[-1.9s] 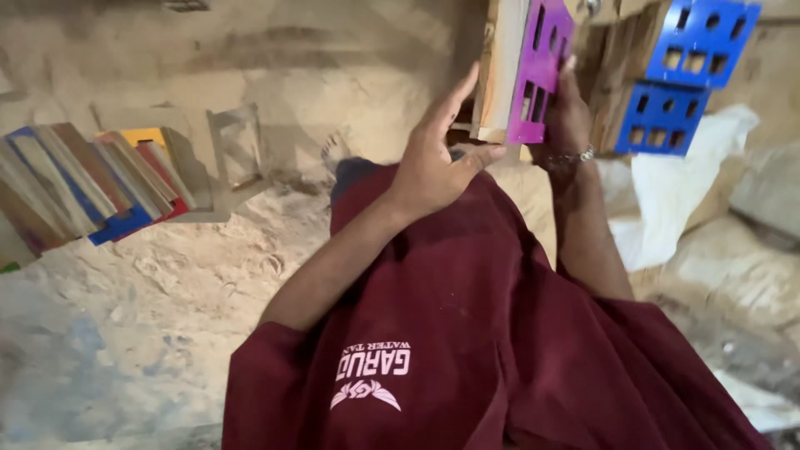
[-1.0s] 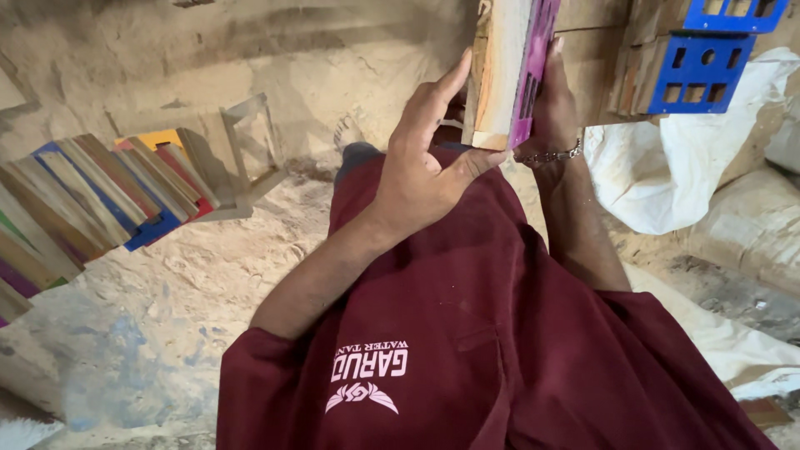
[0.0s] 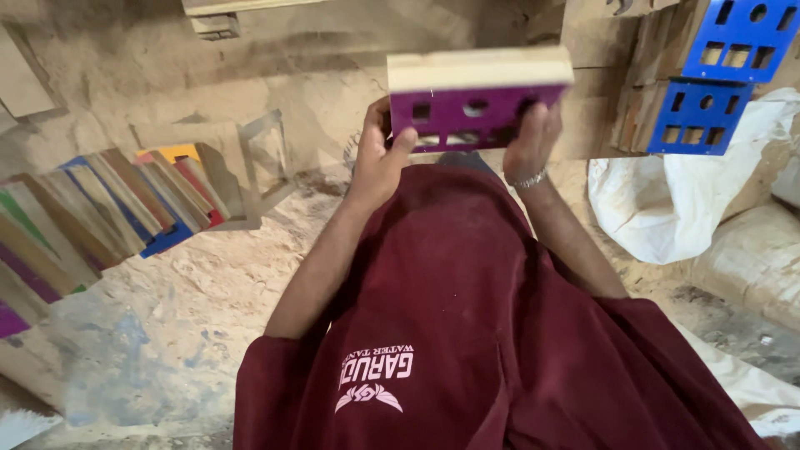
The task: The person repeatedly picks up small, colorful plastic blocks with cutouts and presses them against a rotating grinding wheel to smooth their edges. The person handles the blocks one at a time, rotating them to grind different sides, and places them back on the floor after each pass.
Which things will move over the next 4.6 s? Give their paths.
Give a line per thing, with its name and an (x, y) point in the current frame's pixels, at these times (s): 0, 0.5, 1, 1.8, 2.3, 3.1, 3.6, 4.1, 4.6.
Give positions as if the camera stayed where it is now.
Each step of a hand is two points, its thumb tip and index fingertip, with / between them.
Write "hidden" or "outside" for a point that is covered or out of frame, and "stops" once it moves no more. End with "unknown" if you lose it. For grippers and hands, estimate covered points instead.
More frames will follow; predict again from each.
purple-faced wooden block with cutouts: (476, 103) (391, 12) outside (646, 146) (674, 95) (733, 69) stops
purple-faced wooden block with cutouts: (8, 319) (8, 319) (8, 319) hidden hidden outside hidden (307, 73) outside
left hand: (413, 128)/(401, 97) (343, 20)/(355, 29) (407, 5)/(412, 13) (566, 170)/(561, 140) (380, 162)/(375, 156) outside (119, 138)/(158, 137) (350, 63)/(358, 58) outside
right hand: (542, 112)/(529, 92) outside/(438, 11) outside/(503, 10) (700, 175)/(706, 175) (748, 98)/(730, 105) (369, 101)/(373, 86) (304, 169)/(277, 109) (444, 70)/(449, 40) outside

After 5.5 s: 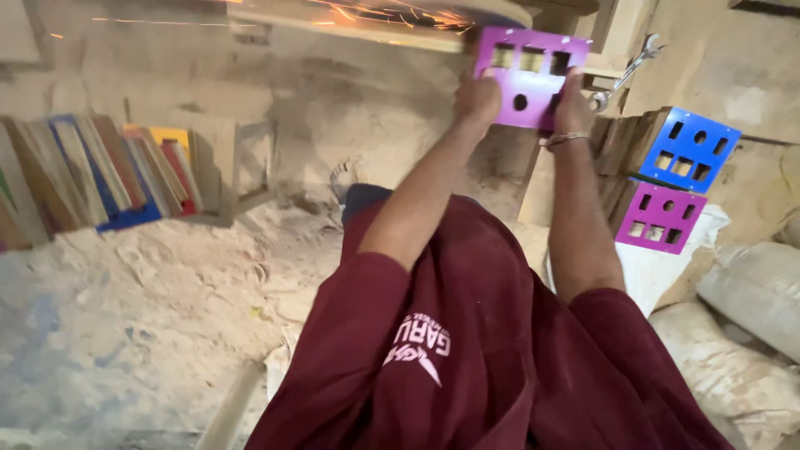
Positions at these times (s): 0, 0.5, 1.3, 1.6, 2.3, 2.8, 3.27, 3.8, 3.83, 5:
purple-faced wooden block with cutouts: (528, 79) (435, 104) (478, 72) (513, 72) (419, 101) (412, 92) (499, 90) (497, 158) (486, 168) (422, 90)
left hand: (490, 73)/(473, 76) (388, 111)/(383, 93) (435, 64)/(437, 76) (468, 70)/(468, 87) (384, 98)/(384, 97) (379, 82)/(386, 92) (471, 78)/(468, 86) (470, 159)/(449, 106) (461, 162)/(445, 120) (384, 94)/(385, 102)
right hand: (582, 69)/(558, 86) (484, 102)/(486, 87) (528, 57)/(513, 85) (566, 68)/(547, 91) (455, 90)/(445, 99) (448, 80)/(443, 105) (542, 75)/(527, 103) (521, 140)/(531, 151) (509, 144)/(521, 152) (468, 78)/(452, 99)

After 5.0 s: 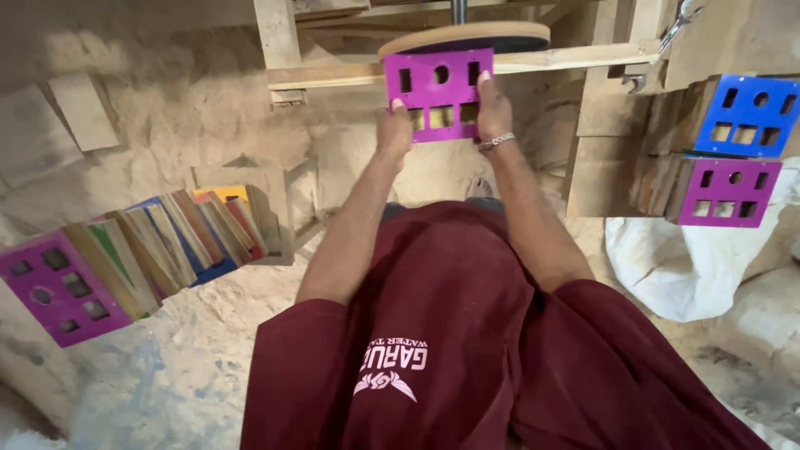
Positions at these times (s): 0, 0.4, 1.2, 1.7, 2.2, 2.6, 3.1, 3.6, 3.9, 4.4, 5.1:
purple-faced wooden block with cutouts: (440, 95) (531, 81) (523, 263) (461, 202) (438, 110) (483, 110) (584, 140) (659, 243) (720, 203) (688, 122) (779, 82)
purple-faced wooden block with cutouts: (62, 288) (62, 288) (62, 288) (62, 288) (62, 288) (62, 288) (62, 288) (62, 288) (62, 288) (62, 288) outside
left hand: (402, 104)/(404, 111) (478, 82)/(463, 96) (451, 206)/(436, 165) (426, 160)/(424, 142) (405, 111)/(405, 114) (443, 114)/(444, 114) (536, 121)/(536, 116) (545, 196)/(544, 171) (447, 207)/(444, 197) (343, 256)/(337, 244) (76, 250)/(38, 261)
right hand: (486, 77)/(472, 100) (574, 59)/(553, 79) (568, 223)/(559, 170) (495, 155)/(517, 120) (469, 93)/(463, 122) (510, 96)/(499, 124) (613, 127)/(598, 131) (594, 232)/(594, 226) (701, 187)/(686, 190) (647, 155)/(654, 150) (420, 187)/(424, 175)

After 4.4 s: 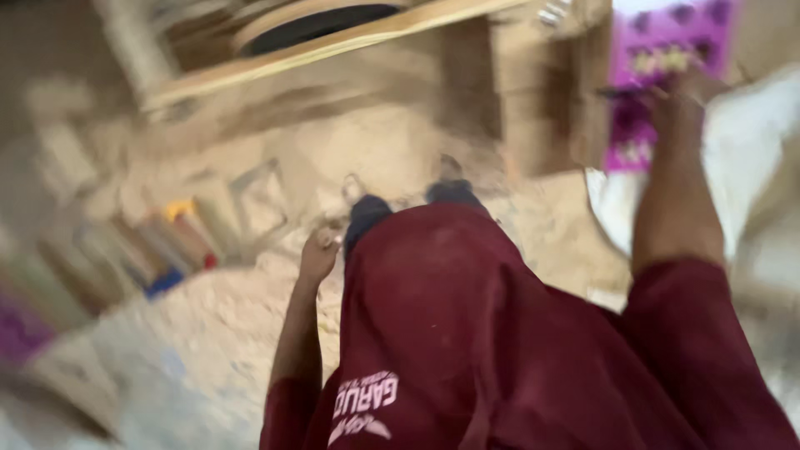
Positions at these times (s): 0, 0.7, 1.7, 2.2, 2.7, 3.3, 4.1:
purple-faced wooden block with cutouts: (671, 40) outside stops
purple-faced wooden block with cutouts: (15, 328) (24, 295) (404, 118) (361, 14) (457, 2) outside (384, 2)
left hand: (336, 235)/(331, 224) (83, 255)/(51, 268) (366, 129)/(375, 125) (327, 27)/(342, 40) (412, 13)/(419, 28) outside (360, 17)/(366, 20)
right hand: (643, 88)/(650, 82) (401, 156)/(405, 143) (447, 116)/(448, 97) outside/(405, 25) outside/(495, 9) outside outside/(425, 10)

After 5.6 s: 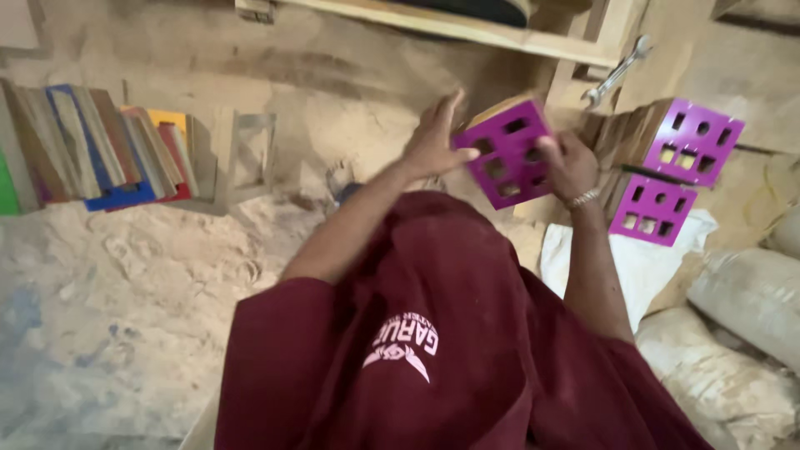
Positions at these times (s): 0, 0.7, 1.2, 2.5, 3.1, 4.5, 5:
purple-faced wooden block with cutouts: (509, 153) (419, 70) (456, 94) (453, 101) (435, 105) (618, 252) (677, 231)
left hand: (477, 150)/(458, 104) (375, 51)/(379, 65) (422, 78)/(412, 87) (423, 84)/(425, 88) (408, 75)/(411, 80) (487, 190)/(491, 187) (337, 208)/(336, 202)
right hand: (545, 139)/(551, 142) (459, 51)/(444, 74) (510, 75)/(490, 96) (484, 91)/(475, 103) (472, 79)/(460, 104) (676, 267)/(667, 268) (645, 215)/(638, 220)

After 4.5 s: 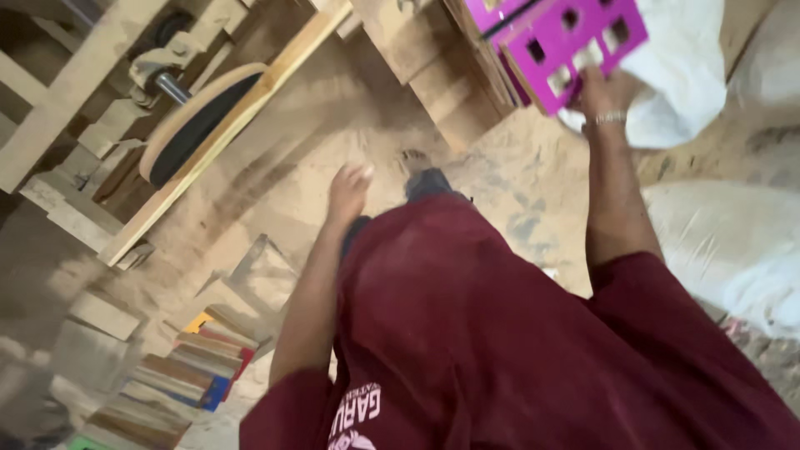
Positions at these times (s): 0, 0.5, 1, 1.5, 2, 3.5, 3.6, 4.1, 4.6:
purple-faced wooden block with cutouts: (575, 44) outside stops
green-faced wooden block with cutouts: (82, 444) (82, 444) (82, 444) outside (223, 310) (289, 89) (302, 69) (377, 38) (349, 151)
left hand: (372, 173)/(373, 167) (295, 295)/(293, 289) outside outside (202, 340)/(222, 326) (251, 124)/(260, 134) (260, 105)/(268, 118) (320, 108)/(292, 87) (320, 211)/(274, 192)
right hand: (587, 63)/(581, 70) (521, 38)/(524, 45) (347, 186)/(353, 177) (323, 228)/(326, 215) (264, 322)/(232, 283) (302, 39)/(325, 67) (313, 17)/(335, 44) outside (401, 148)/(367, 88)

